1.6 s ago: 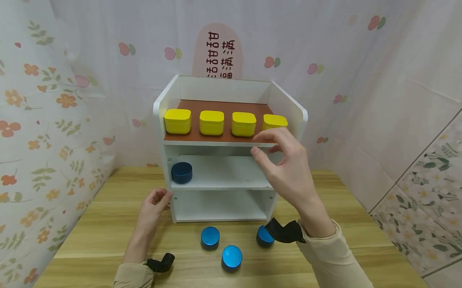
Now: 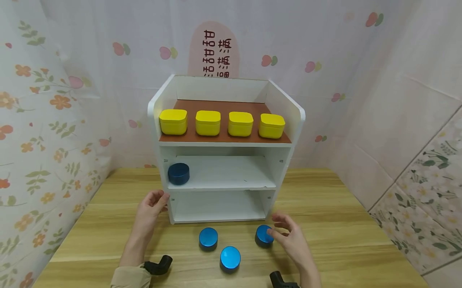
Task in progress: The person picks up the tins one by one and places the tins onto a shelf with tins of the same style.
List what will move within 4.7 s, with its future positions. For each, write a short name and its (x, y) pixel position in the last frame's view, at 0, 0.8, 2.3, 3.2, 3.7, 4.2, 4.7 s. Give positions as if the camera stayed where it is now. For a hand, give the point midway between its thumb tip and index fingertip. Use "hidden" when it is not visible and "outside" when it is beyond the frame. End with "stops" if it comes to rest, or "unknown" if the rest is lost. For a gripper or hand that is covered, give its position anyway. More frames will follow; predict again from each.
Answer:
round blue tin: (264, 236) (265, 236) (262, 230) (234, 193) (216, 173) (206, 172) (205, 173)
right hand: (272, 223) (266, 232) (261, 230) (234, 193) (215, 173) (205, 171) (204, 171)

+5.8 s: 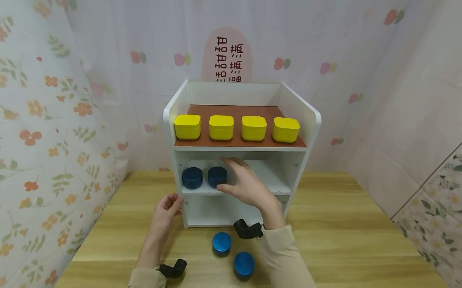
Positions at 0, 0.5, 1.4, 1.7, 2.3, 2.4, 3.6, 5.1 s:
round blue tin: (244, 266) (244, 266) (244, 266) (244, 266) (244, 265) (243, 265) (244, 255) (246, 178)
right hand: (222, 173) (240, 189) (251, 232) (246, 245) (242, 263) (241, 264) (242, 256) (245, 177)

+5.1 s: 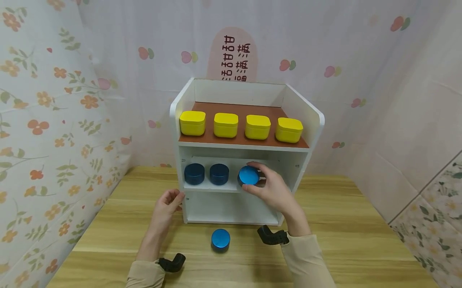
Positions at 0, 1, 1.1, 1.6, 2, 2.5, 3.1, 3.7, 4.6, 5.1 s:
right hand: (247, 176) (242, 172) (242, 171) (242, 171) (242, 168) (241, 169) (241, 194) (224, 218) (218, 237) (218, 241)

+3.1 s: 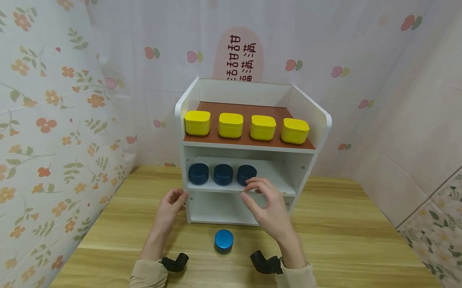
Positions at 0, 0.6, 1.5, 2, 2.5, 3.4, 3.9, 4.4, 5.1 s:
round blue tin: (224, 241) (224, 241) (223, 241) (224, 241) (224, 241) (236, 228) (253, 216) (272, 193) (275, 180)
right hand: (245, 195) (228, 218) (221, 237) (221, 242) (221, 243) (235, 229) (250, 217) (270, 193) (274, 177)

